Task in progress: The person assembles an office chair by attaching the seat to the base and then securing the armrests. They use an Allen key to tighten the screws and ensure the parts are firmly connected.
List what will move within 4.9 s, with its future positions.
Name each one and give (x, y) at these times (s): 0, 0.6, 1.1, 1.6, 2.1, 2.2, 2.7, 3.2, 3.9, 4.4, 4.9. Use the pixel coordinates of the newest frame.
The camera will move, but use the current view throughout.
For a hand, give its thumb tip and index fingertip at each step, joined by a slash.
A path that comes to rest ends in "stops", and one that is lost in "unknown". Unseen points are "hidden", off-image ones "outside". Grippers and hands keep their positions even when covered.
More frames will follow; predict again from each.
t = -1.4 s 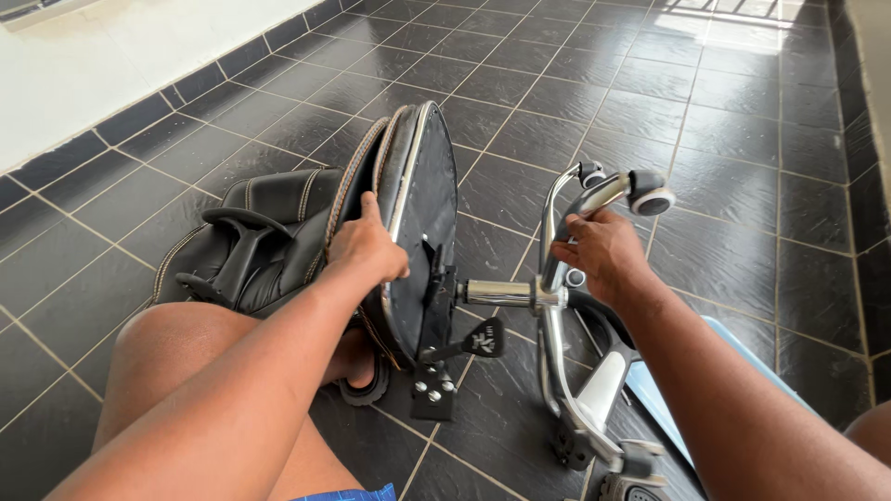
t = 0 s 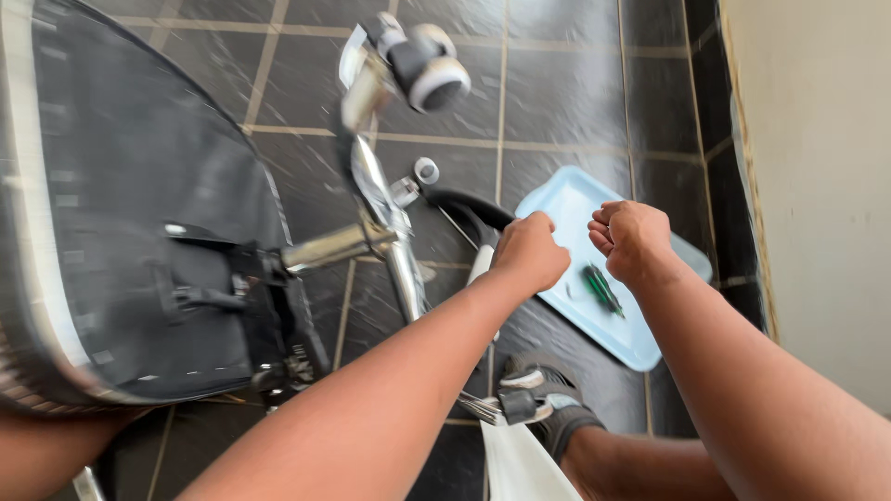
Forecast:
black and silver armrest: (483, 253) (483, 253) (483, 253) (483, 253) (483, 253) (483, 253) (492, 241) (503, 249) (500, 93) (240, 3) (115, 41)
silver Allen key: hidden (579, 259) (571, 267) (543, 236) (524, 248) (523, 250) (476, 228) (485, 225) (439, 100) (65, 79) outside
dark screws: hidden hidden (604, 215) (604, 215) (611, 258) (609, 262) hidden hidden hidden hidden (133, 282)
left hand: (560, 250)/(549, 226) (556, 270)/(547, 273) (548, 275)/(538, 280) (543, 261)/(537, 232) (532, 241)/(536, 239) (532, 239)/(535, 241) (508, 240)/(478, 231) (521, 248)/(491, 241) (511, 88)/(473, 121) outside/(136, 67) outside
right hand: (605, 211)/(600, 209) (584, 271)/(585, 260) (564, 282)/(569, 269) (538, 236)/(547, 241) (614, 282)/(631, 275) (613, 292)/(628, 288) (593, 264)/(607, 261) (526, 227)/(525, 258) (508, 103)/(449, 123) (432, 124)/(456, 152) (326, 155)/(313, 192)

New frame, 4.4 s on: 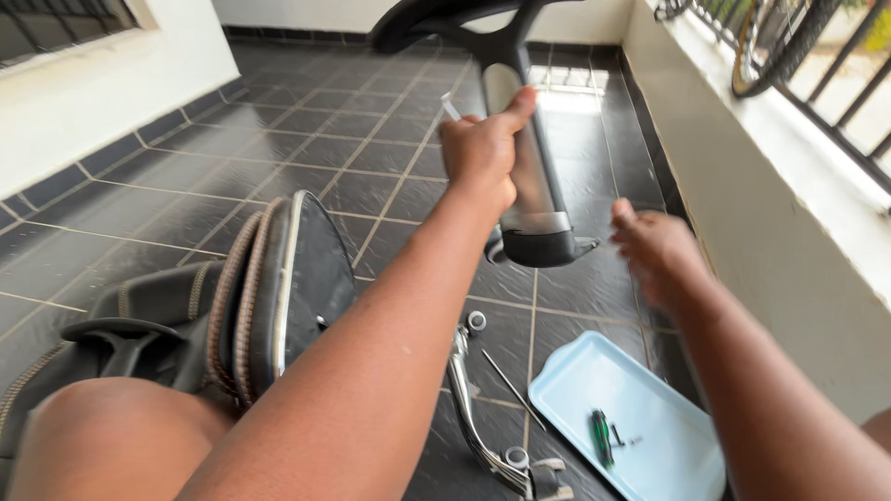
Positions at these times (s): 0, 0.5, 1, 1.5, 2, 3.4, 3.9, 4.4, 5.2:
black and silver armrest: (508, 104) (413, 101) (384, 101) (350, 124) (348, 147) (379, 129) (391, 130) (394, 131) (419, 127)
silver Allen key: (454, 114) (376, 107) (387, 155) (376, 187) (348, 210) (380, 196) (379, 210) (388, 209) (415, 198)
dark screws: hidden (523, 211) (492, 212) (473, 195) (478, 210) hidden hidden hidden hidden
left hand: (529, 89)/(492, 120) (420, 61)/(414, 71) (392, 56)/(386, 81) (347, 82)/(341, 115) (327, 106)/(319, 128) (367, 96)/(365, 110) (384, 111)/(378, 117) (388, 110)/(385, 109) (414, 91)/(413, 100)
right hand: (615, 204)/(611, 229) (552, 198)/(530, 217) (516, 187)/(508, 193) (493, 184)/(486, 195) (478, 202)/(473, 207) (501, 190)/(491, 192) (508, 183)/(500, 199) (509, 192)/(500, 210) (534, 183)/(519, 186)

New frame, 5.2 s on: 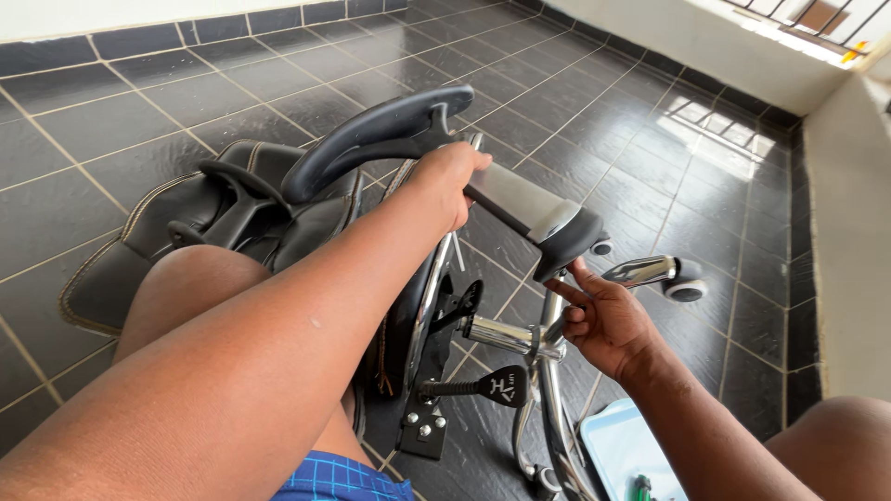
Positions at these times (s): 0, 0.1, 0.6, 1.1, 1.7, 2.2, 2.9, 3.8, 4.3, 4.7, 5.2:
black and silver armrest: (487, 185) (491, 181) (502, 174) (550, 152) (552, 160) (549, 156) (540, 158) (443, 169) (381, 195) (366, 199) (367, 199)
silver Allen key: (457, 246) (463, 247) (478, 244) (518, 147) (527, 153) (524, 151) (516, 154) (405, 150) (350, 270) (335, 279) (334, 277)
left hand: (487, 154)/(480, 160) (489, 157)/(480, 164) (499, 151)/(488, 151) (564, 170)/(540, 155) (570, 176)/(551, 167) (564, 175)/(548, 164) (559, 176)/(540, 165) (452, 158)/(430, 173) (390, 178)/(380, 191) (371, 184)/(362, 194) (366, 184)/(356, 186)
right hand: (578, 262)/(560, 262) (587, 261)/(566, 269) (644, 239)/(594, 260) (605, 258)/(596, 280) (601, 265)/(593, 277) (597, 263)/(590, 282) (595, 264)/(591, 288) (582, 237)/(549, 245) (526, 227)/(497, 239) (512, 232)/(491, 252) (486, 249)/(477, 252)

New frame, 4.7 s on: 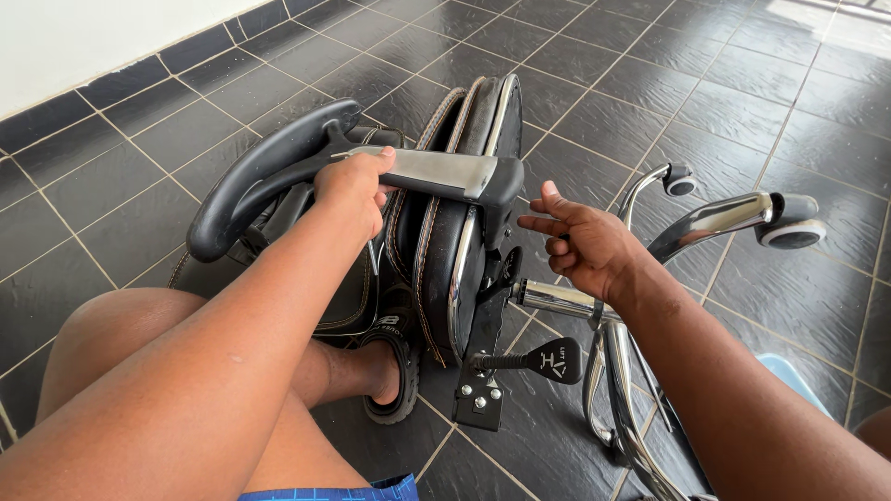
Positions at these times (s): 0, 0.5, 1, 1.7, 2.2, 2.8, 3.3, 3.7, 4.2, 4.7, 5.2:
black and silver armrest: (390, 167) (392, 167) (394, 169) (393, 180) (395, 181) (394, 181) (399, 182) (400, 179) (399, 178) (395, 180) (393, 149)
silver Allen key: (370, 255) (369, 252) (363, 253) (370, 265) (367, 271) (371, 277) (389, 282) (386, 280) (384, 279) (384, 281) (393, 265)
left hand: (392, 150)/(386, 162) (388, 151)/(379, 154) (390, 155)/(380, 159) (396, 164)/(388, 167) (396, 166)/(388, 173) (395, 165)/(387, 175) (408, 164)/(401, 178) (417, 166)/(403, 180) (416, 165)/(402, 180) (414, 166)/(402, 183) (429, 153)/(419, 165)
right hand: (551, 183)/(534, 208) (524, 207)/(519, 210) (522, 183)/(507, 199) (513, 177)/(506, 203) (516, 174)/(502, 207) (515, 172)/(503, 209) (515, 172)/(505, 209) (516, 173)/(502, 209) (514, 172)/(508, 204) (512, 174)/(501, 214) (531, 185)/(513, 218)

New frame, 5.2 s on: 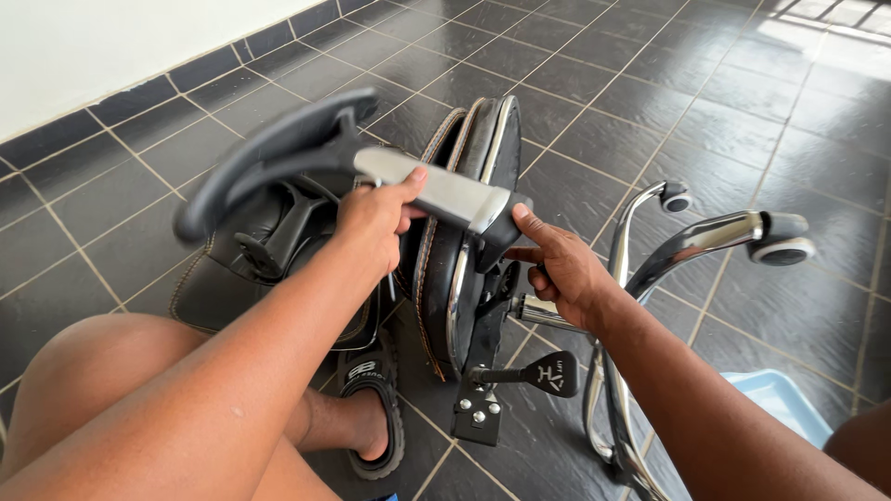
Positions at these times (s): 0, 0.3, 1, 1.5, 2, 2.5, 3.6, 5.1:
office chair seat with chrome wheeled base: (480, 295) (480, 295) (480, 295) (480, 295) (480, 295) (480, 295) (480, 295) (488, 257)
black and silver armrest: (390, 170) (464, 148) (473, 131) (833, 99) outside outside (802, 426) (771, 492)
silver Allen key: (390, 284) (432, 151) (430, 223) (587, 106) (811, 184) (750, 342) (649, 398) (423, 214)
dark screws: hidden hidden hidden hidden (816, 308) (766, 415) hidden hidden
left hand: (425, 173)/(417, 184) (479, 159)/(467, 163) (479, 128)/(471, 144) (642, 133)/(622, 141) (866, 212)/(849, 228) (749, 366)/(744, 374) (697, 360)/(697, 369) (463, 258)/(433, 237)
right hand: (526, 205)/(509, 237) (544, 250)/(563, 229) (551, 233)/(595, 199) (627, 268)/(719, 243) (878, 266)/outside (839, 385)/(825, 414) (731, 439)/(738, 468) (470, 328)/(499, 315)

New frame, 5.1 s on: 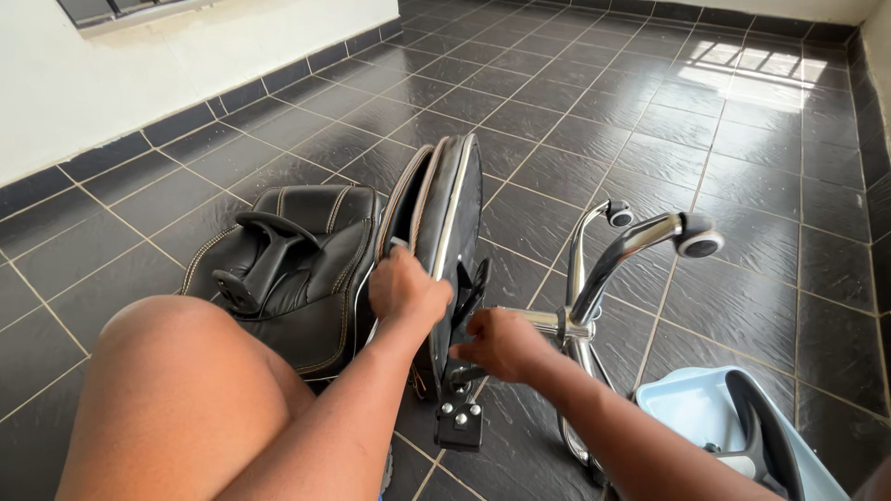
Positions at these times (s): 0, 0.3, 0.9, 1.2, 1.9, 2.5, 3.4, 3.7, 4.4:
office chair seat with chrome wheeled base: (462, 285) (478, 306) (488, 293) (510, 306) (533, 285) (525, 289) (525, 262) (520, 279) (476, 301)
silver Allen key: (397, 248) (422, 232) (386, 281) (436, 332) (457, 280) (467, 220) (431, 259) (464, 206) (413, 239)
left hand: (438, 287)/(408, 270) (465, 271)/(431, 252) (431, 266)/(413, 288) (462, 384)/(434, 343) (471, 307)/(464, 305) (495, 237)/(484, 244) (449, 285)/(425, 284) (498, 227)/(470, 233) (456, 248)/(409, 240)
right hand: (450, 355)/(478, 341) (439, 351)/(461, 353) (465, 309)/(483, 338) (498, 274)/(514, 299) (568, 206)/(576, 226) (499, 304)/(510, 325) (512, 286)/(524, 250) (498, 289)/(509, 271) (504, 295)/(508, 276)

